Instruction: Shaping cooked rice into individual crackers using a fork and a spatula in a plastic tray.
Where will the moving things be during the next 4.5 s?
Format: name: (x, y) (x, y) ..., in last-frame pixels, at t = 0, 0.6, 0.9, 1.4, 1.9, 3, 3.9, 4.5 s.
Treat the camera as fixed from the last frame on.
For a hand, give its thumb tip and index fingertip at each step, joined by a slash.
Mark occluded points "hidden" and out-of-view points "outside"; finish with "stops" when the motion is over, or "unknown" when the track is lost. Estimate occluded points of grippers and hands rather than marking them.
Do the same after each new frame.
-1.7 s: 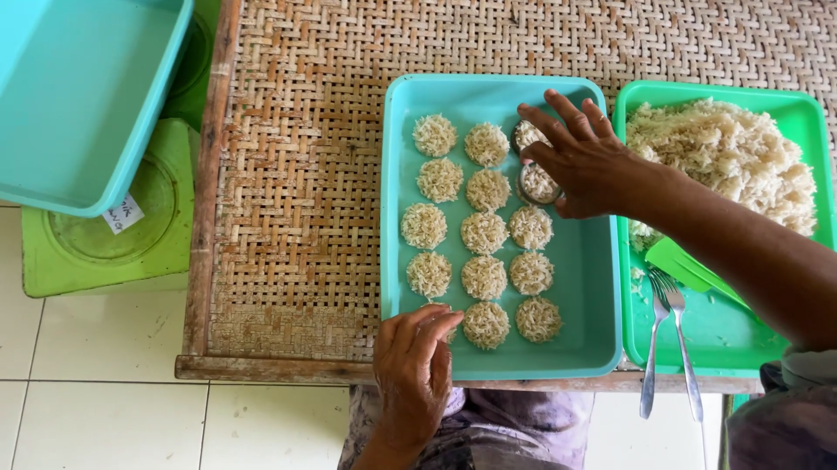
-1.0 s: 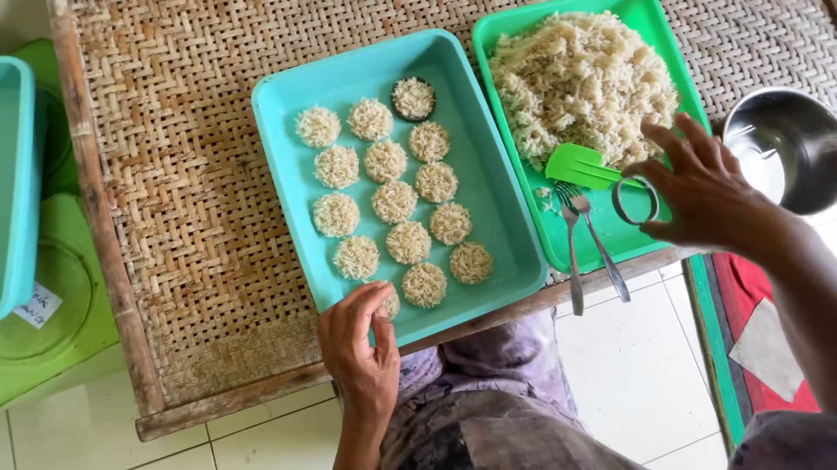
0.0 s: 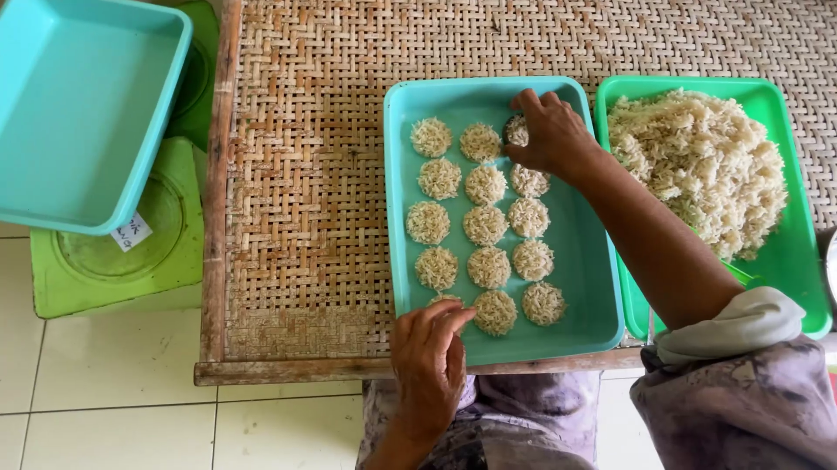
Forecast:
green plastic spatula: (736, 273) (736, 273) (736, 273) (736, 273) (736, 273) (780, 212) (422, 365) (393, 356)
metal ring mold: (521, 133) (523, 129) (525, 133) (700, 173) (773, 306) (760, 313) stops
left hand: (458, 336)/(472, 309) (455, 335)/(470, 309) (457, 333)/(469, 308) (457, 339)/(471, 311) (458, 352)/(472, 337) (420, 423)/(410, 395) (392, 375)/(372, 336) (399, 376)/(385, 339)
right hand: (512, 154)/(516, 103) (517, 148)/(522, 110) (517, 146)/(512, 116) (695, 198)/(720, 148) (780, 285)/(787, 273) (748, 263)/(737, 246) (518, 332)/(476, 315) (515, 330)/(472, 316)

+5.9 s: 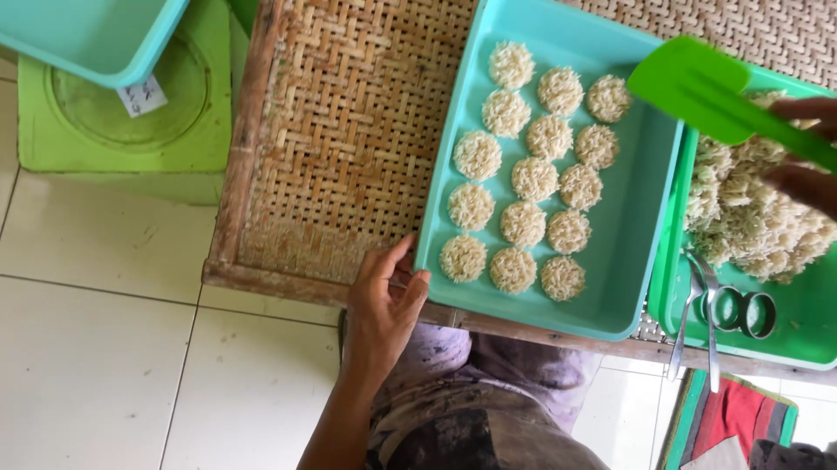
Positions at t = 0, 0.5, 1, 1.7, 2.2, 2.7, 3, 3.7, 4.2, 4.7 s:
green plastic spatula: (726, 104) (606, 98) (561, 103) (584, 77) (587, 69) (581, 73) (563, 63) (543, 96) (542, 79) (497, 141)
round rice cracker: (511, 65) (511, 65) (511, 65) (511, 65) (511, 65) (511, 65) (511, 65) (495, 68) (490, 51) (428, 115)
left hand: (429, 275)/(415, 240) (453, 282)/(440, 240) (449, 282)/(437, 236) (451, 282)/(438, 238) (451, 278)/(436, 239) (449, 279)/(436, 238) (449, 281)/(436, 240) (456, 282)/(445, 233) (459, 281)/(444, 231) (424, 297)/(418, 260)
right hand: (767, 171)/(771, 111) (665, 114)/(646, 98) (606, 109)/(589, 97) (643, 93)/(628, 70) (661, 94)/(631, 72) (641, 92)/(612, 76) (635, 54)/(598, 53) (592, 102)/(568, 94) (572, 105)/(552, 79) (536, 170)/(516, 146)

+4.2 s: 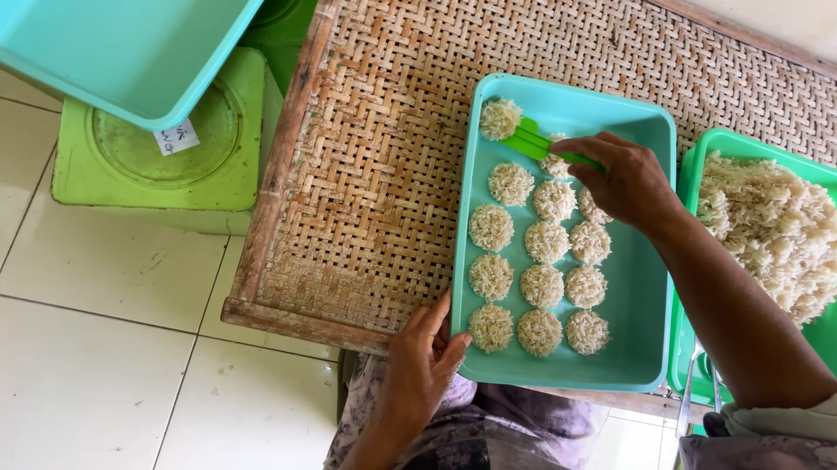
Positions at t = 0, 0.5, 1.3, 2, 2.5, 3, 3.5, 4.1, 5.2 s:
green plastic spatula: (547, 146) (509, 206) (330, 254) (430, 170) (652, 346) outside (641, 381) (396, 249) (345, 238)
metal fork: (717, 389) (717, 389) (717, 389) (717, 389) (717, 389) (584, 329) (429, 258) (211, 342) (206, 340)
round rice cracker: (500, 119) (447, 178) (282, 274) (296, 265) stops
left hand: (469, 338)/(454, 286) (435, 353)/(429, 314) (386, 372)/(385, 336) (400, 380)/(396, 373) (619, 368)/(652, 356) (650, 366)/(652, 372) (407, 301)/(418, 275) (166, 390)/(169, 370) (158, 390)/(165, 370)
right hand: (575, 172)/(557, 147) (545, 235)/(527, 213) (383, 242)/(347, 245) (524, 196)/(490, 157) unknown

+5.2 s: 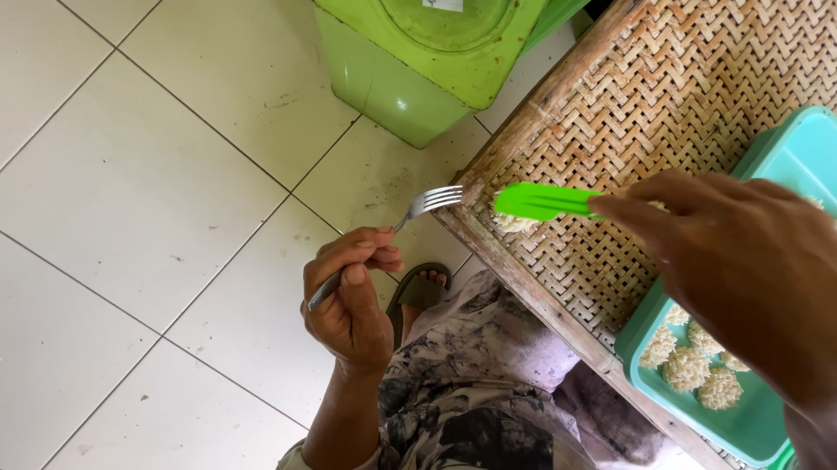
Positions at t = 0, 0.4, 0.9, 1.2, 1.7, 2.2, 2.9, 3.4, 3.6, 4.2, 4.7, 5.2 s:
green plastic spatula: (556, 202) (581, 200) (568, 200) (564, 200) (537, 216) (555, 229) (569, 266) (606, 237) (620, 227) (606, 228) outside (834, 242)
metal fork: (390, 235) (417, 230) (415, 242) (409, 242) (396, 242) (410, 256) (439, 260) (454, 263) (453, 263) (456, 260) (617, 287) (682, 296)
left hand: (358, 266)/(367, 250) (396, 259)/(403, 240) (386, 273)/(393, 253) (379, 277)/(386, 256) (358, 280)/(366, 259) (377, 287)/(385, 267) (403, 288)/(410, 270) (413, 292)/(422, 271) (411, 291)/(419, 269) (412, 289)/(419, 269) (553, 312)/(560, 293) (619, 318)/(620, 299)
right hand: (665, 218)/(602, 202) (662, 223)/(625, 198) (647, 224)/(615, 201) (644, 226)/(613, 201) (595, 248)/(572, 214) (615, 280)/(593, 242) (647, 321)/(613, 269) (663, 284)/(643, 244) (670, 279)/(649, 241) (657, 277)/(634, 243) outside outside

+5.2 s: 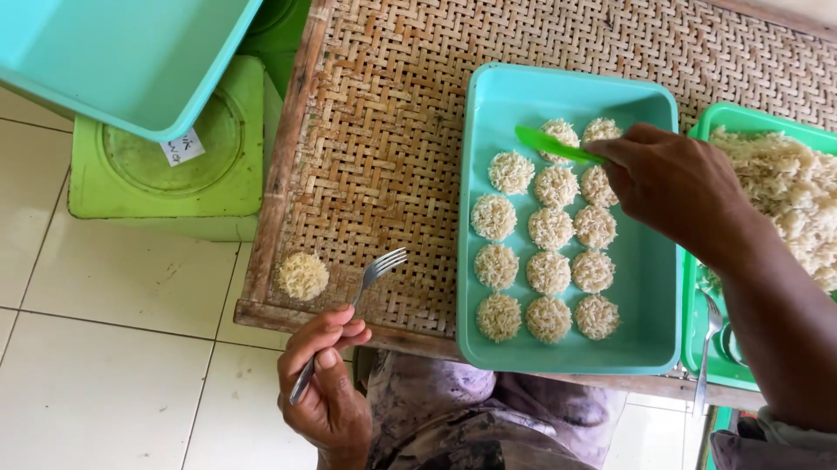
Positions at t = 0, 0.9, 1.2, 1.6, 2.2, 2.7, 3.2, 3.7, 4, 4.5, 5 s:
green plastic spatula: (562, 148) (578, 147) (586, 167) (552, 186) (529, 179) (543, 155) (557, 111) (504, 107) (505, 115) (528, 160) (562, 86)
metal fork: (353, 307) (431, 234) (463, 162) (477, 151) (476, 155) (471, 140) (447, 119) (438, 124) (434, 125) (459, 102) (454, 92)
round rice cracker: (511, 172) (511, 172) (511, 172) (511, 172) (512, 160) (517, 136) (518, 118) stops
left hand: (328, 349)/(332, 330) (416, 270)/(424, 250) (465, 184)/(473, 162) (486, 161)/(489, 142) (484, 157)/(487, 143) (474, 151)/(479, 133) (449, 140)/(454, 119) (439, 144)/(443, 125) (435, 144)/(441, 128) (466, 115)/(471, 99) (458, 103)/(460, 89)
right hand: (611, 157)/(591, 145) (643, 154)/(620, 140) (643, 175)/(616, 162) (618, 198)/(584, 179) (589, 181)/(564, 166) (606, 152)/(567, 145) (606, 115)/(585, 102) (564, 101)/(531, 99) (569, 119)/(541, 112) (607, 155)/(570, 142) (626, 83)/(590, 68)

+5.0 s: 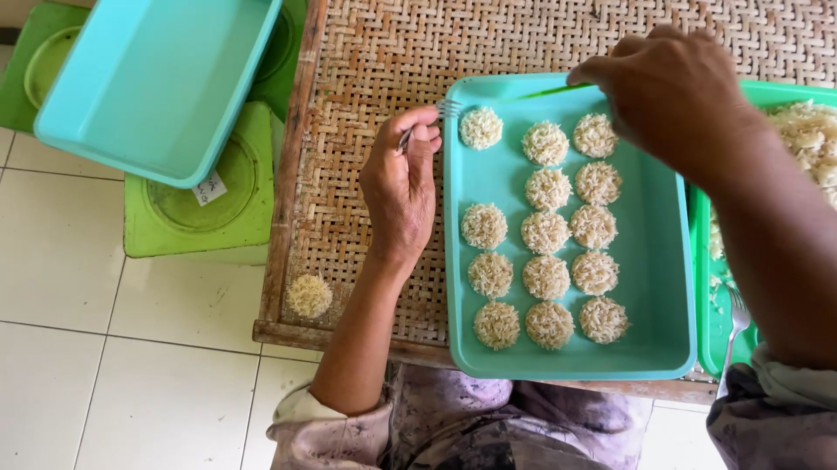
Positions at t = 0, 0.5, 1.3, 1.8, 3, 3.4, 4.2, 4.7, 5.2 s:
green plastic spatula: (552, 91) (530, 91) (504, 111) (524, 107) (527, 141) (545, 132) (336, 218) (340, 210) (336, 205)
metal fork: (425, 121) (424, 119) (427, 122) (431, 123) (356, 147) (302, 173) (212, 310) (245, 295) (233, 294)
round rice cracker: (480, 128) (480, 128) (480, 128) (480, 128) (463, 149) (475, 134) (268, 266) stops
left hand: (428, 132)/(433, 117) (428, 126)/(433, 111) (427, 129)/(431, 114) (436, 128)/(439, 115) (347, 161)/(356, 151) (274, 190)/(286, 177) (197, 334)/(218, 313) (233, 310)/(249, 297) (220, 305)/(230, 293)
right hand: (618, 79)/(579, 69) (613, 69)/(562, 61) (583, 98)/(540, 79) (588, 99)/(555, 88) (568, 146)/(539, 128) (582, 141)/(555, 120) (386, 181)/(356, 190) (374, 175)/(359, 176) (368, 166)/(354, 175)

